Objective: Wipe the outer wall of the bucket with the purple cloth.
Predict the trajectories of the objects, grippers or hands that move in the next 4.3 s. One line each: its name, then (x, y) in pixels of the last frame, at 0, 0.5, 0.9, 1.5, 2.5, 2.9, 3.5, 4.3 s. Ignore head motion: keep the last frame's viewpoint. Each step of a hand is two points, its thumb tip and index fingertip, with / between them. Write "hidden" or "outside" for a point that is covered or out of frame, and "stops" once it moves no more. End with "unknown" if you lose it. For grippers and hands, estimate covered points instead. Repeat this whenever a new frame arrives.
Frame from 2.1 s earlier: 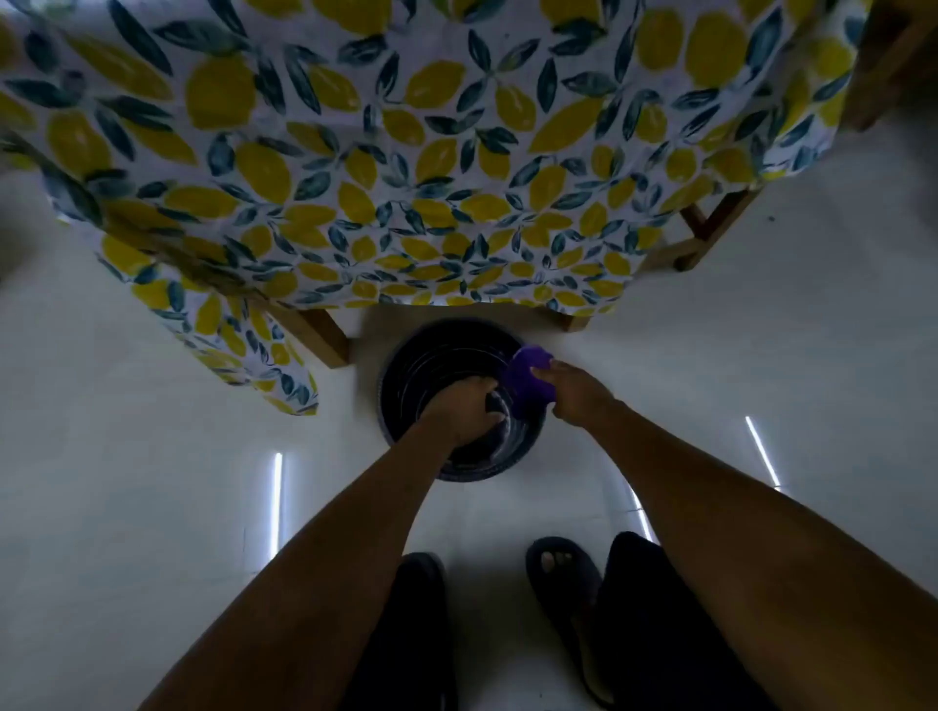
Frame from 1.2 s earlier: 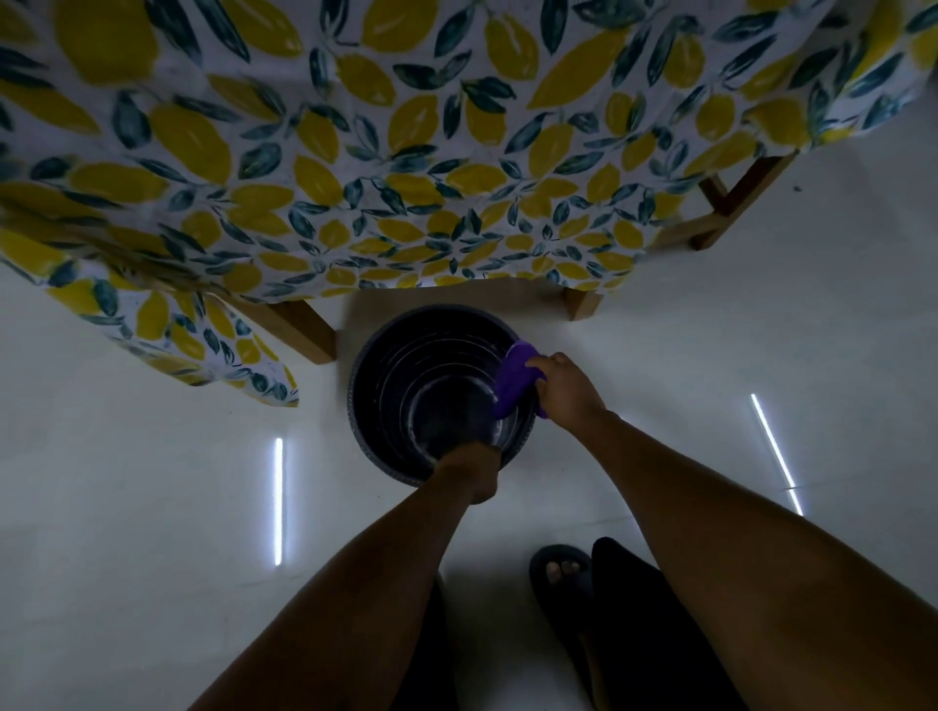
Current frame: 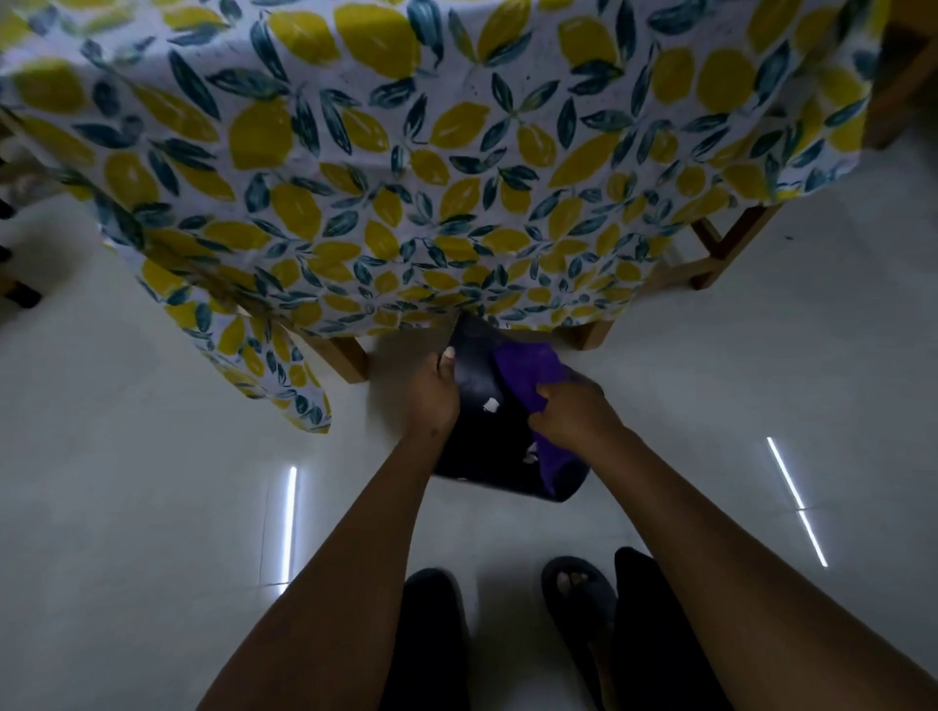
black plastic bucket: (506, 418) (518, 421) (514, 416) (503, 420) (495, 423) (492, 432) (488, 420) (480, 425)
purple cloth: (539, 399) (529, 356) (523, 369) (527, 385) (528, 397) (521, 419) (518, 418) (511, 417)
left hand: (445, 350)/(451, 376) (453, 335)/(452, 373) (437, 330)/(437, 371) (449, 341)/(450, 375) (464, 356)/(459, 381) (460, 366)/(459, 386) (456, 367)/(453, 386) (464, 374)/(449, 375)
right hand: (532, 412)/(537, 387) (509, 359)/(512, 328) (496, 374)/(495, 337) (502, 383)/(515, 352) (514, 393)/(531, 375) (497, 423)/(515, 402) (498, 414)/(513, 392) (497, 413)/(503, 383)

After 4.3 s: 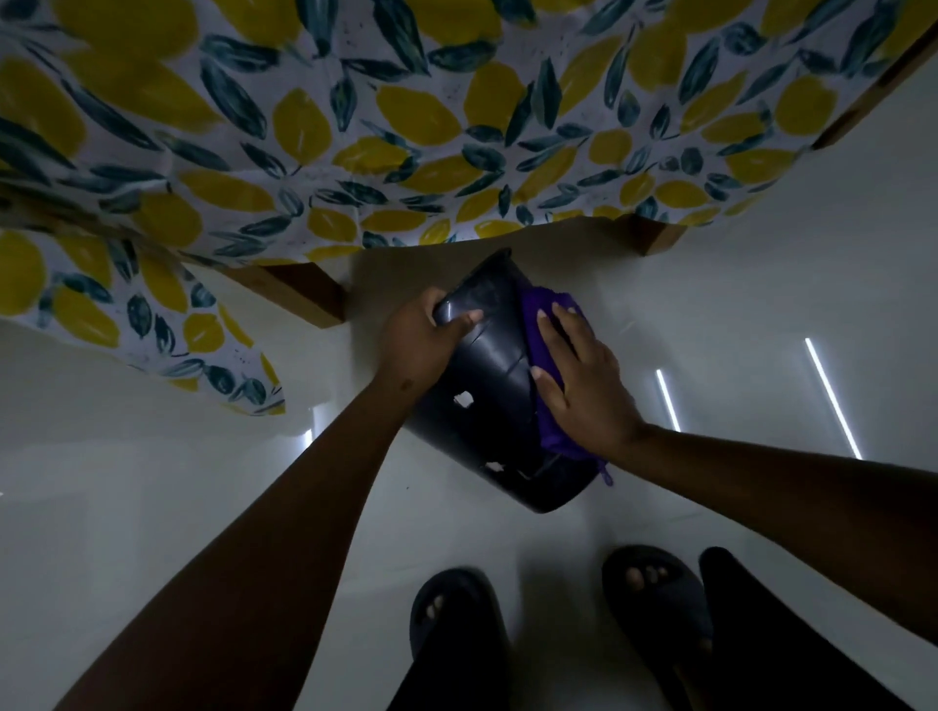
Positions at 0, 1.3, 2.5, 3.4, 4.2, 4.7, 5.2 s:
black plastic bucket: (510, 388) (531, 371) (526, 381) (527, 378) (543, 360) (539, 357) (547, 357)
purple cloth: (560, 374) (569, 352) (565, 392) (566, 397) (552, 354) (552, 342) (547, 338)
left hand: (478, 312)/(453, 314) (492, 293)/(487, 281) (485, 303)/(489, 296) (483, 293)/(484, 283) (468, 317)/(467, 326) (464, 320)/(466, 322) (467, 320)/(466, 332)
right hand: (537, 370)/(543, 320) (548, 383)/(529, 333) (546, 451)/(514, 407) (552, 458)/(514, 416) (544, 405)/(510, 361) (537, 370)/(513, 323) (529, 374)/(504, 323)

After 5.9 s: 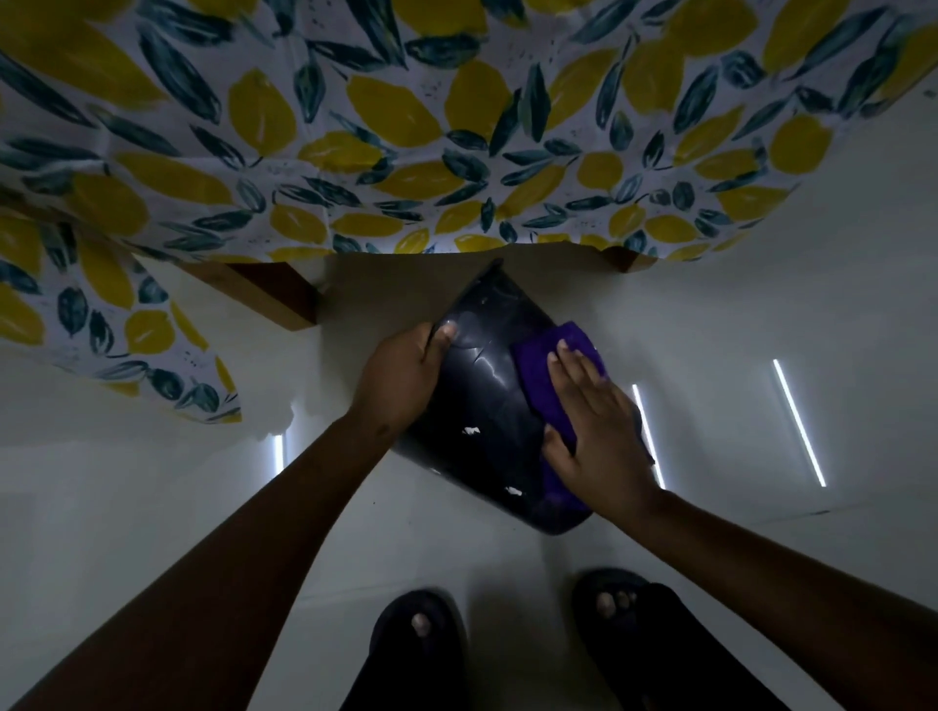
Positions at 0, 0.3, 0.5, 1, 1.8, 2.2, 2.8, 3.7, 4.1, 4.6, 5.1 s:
black plastic bucket: (513, 402) (517, 394) (511, 393) (512, 391) (525, 379) (525, 376) (530, 373) (511, 397) (513, 395) (514, 391) (514, 385)
purple cloth: (566, 402) (527, 362) (572, 410) (577, 406) (529, 360) (552, 394) (535, 361) (560, 412) (573, 391) (572, 394) (560, 399)
left hand: (448, 322)/(449, 348) (471, 287)/(468, 323) (465, 291)/(465, 318) (469, 288)/(468, 315) (442, 327)/(445, 342) (440, 330)/(441, 343) (449, 317)/(450, 334) (472, 289)/(460, 315) (475, 288)/(462, 320) (456, 324)/(455, 329) (463, 313)/(460, 317)
right hand: (550, 424)/(555, 356) (513, 401)/(497, 335) (557, 455)/(537, 389) (561, 444)/(543, 383) (520, 408)/(491, 350) (537, 444)/(506, 386) (521, 407)/(499, 344) (547, 462)/(519, 400) (557, 408)/(547, 351) (552, 431)/(539, 370) (544, 455)/(517, 396)

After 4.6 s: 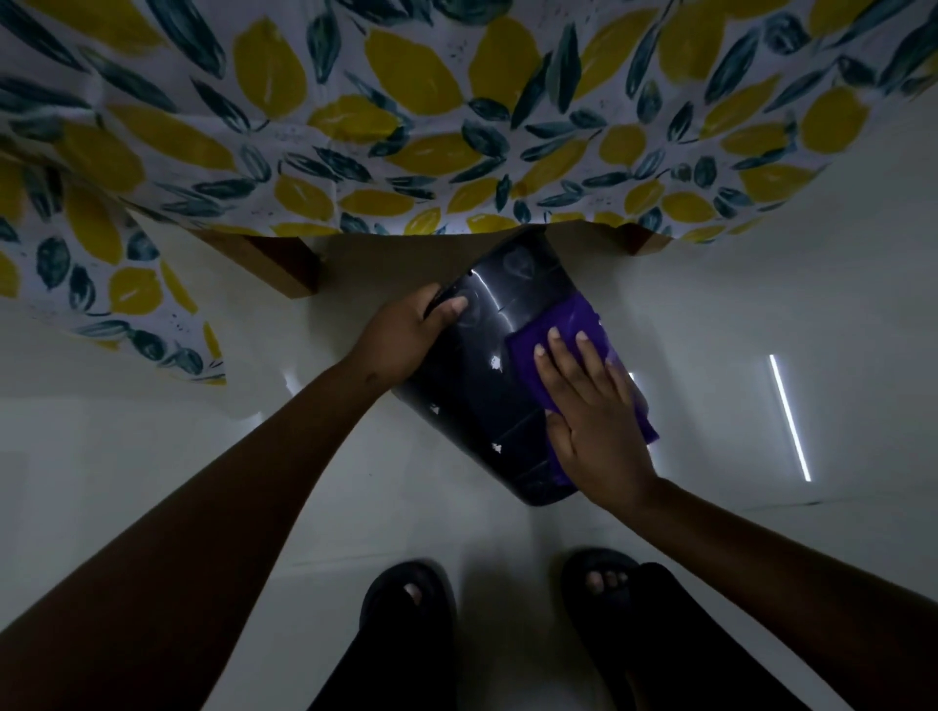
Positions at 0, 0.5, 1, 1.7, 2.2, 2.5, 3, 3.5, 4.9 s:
black plastic bucket: (516, 369) (516, 363) (513, 364) (516, 356) (528, 351) (533, 358) (528, 370) (528, 368) (534, 378)
purple cloth: (575, 375) (562, 380) (557, 379) (557, 396) (573, 361) (586, 362) (570, 393) (569, 382) (583, 372)
left hand: (461, 298)/(459, 303) (468, 287)/(465, 291) (468, 286)/(467, 288) (475, 275)/(469, 283) (489, 269)/(463, 289) (478, 276)/(469, 298) (492, 274)/(474, 306) (494, 270)/(477, 301) (503, 284)/(495, 290)
right hand: (553, 411)/(542, 349) (543, 435)/(519, 374) (540, 431)/(516, 373) (541, 452)/(510, 395) (556, 391)/(542, 333) (563, 387)/(555, 330) (554, 448)/(527, 389) (551, 435)/(525, 378) (570, 402)/(554, 343)

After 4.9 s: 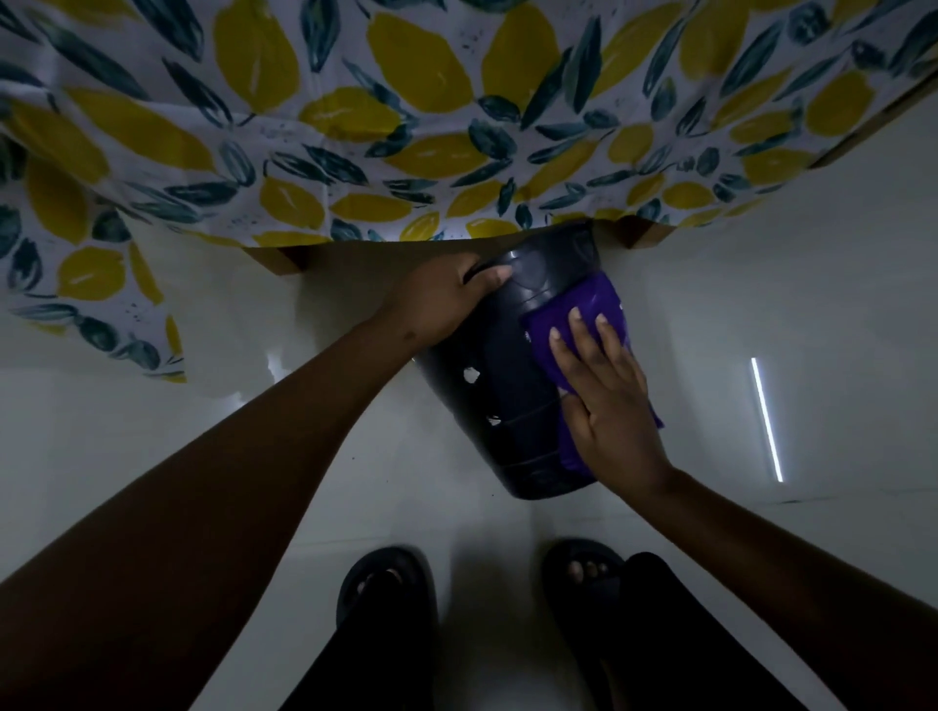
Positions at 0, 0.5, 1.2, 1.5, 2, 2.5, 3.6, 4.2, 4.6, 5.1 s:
purple cloth: (583, 359) (585, 376) (580, 360) (602, 381) (597, 335) (575, 344) (589, 384) (578, 390) (588, 375) (592, 377)
left hand: (507, 265)/(497, 271) (516, 265)/(494, 291) (514, 261)/(493, 281) (517, 259)/(496, 280) (511, 274)/(495, 288) (527, 252)/(511, 274) (516, 266)/(495, 262) (523, 260)/(497, 262) (527, 259)/(504, 258) (527, 258)/(510, 254)
right hand: (568, 390)/(556, 329) (568, 402)/(556, 343) (554, 378)/(544, 321) (585, 407)/(582, 348) (582, 344)/(575, 289) (557, 385)/(540, 325) (559, 410)/(558, 351) (549, 436)/(542, 373) (562, 408)/(555, 349) (565, 406)/(559, 347)

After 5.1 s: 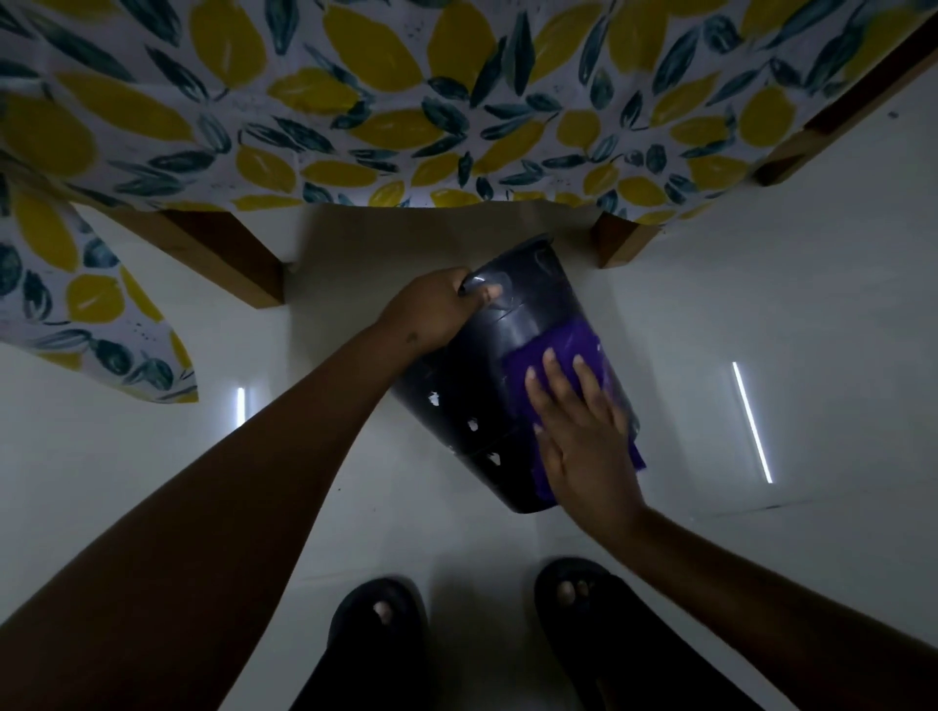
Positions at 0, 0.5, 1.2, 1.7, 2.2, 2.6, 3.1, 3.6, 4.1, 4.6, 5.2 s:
black plastic bucket: (516, 375) (520, 376) (515, 391) (509, 392) (507, 381) (525, 363) (527, 362) (498, 391) stops
purple cloth: (566, 399) (553, 381) (550, 392) (547, 397) (566, 403) (580, 395) (582, 402) (556, 413) (554, 410) (570, 419) (559, 369)
left hand: (497, 287)/(481, 282) (471, 308)/(464, 307) (495, 292)/(475, 304) (485, 294)/(470, 302) (496, 284)/(475, 293) (476, 289)/(470, 290) (478, 280)/(469, 292) (472, 285)/(446, 316) (476, 273)/(455, 305) (482, 272)/(460, 299) (463, 318)/(457, 314)
right hand: (541, 428)/(532, 371) (530, 416)/(519, 361) (524, 426)/(507, 370) (523, 425)/(509, 371) (551, 416)/(539, 364) (557, 418)/(548, 364) (559, 440)/(547, 383) (540, 425)/(536, 373) (533, 426)/(527, 371) (560, 410)/(562, 362) (556, 338)/(558, 297)

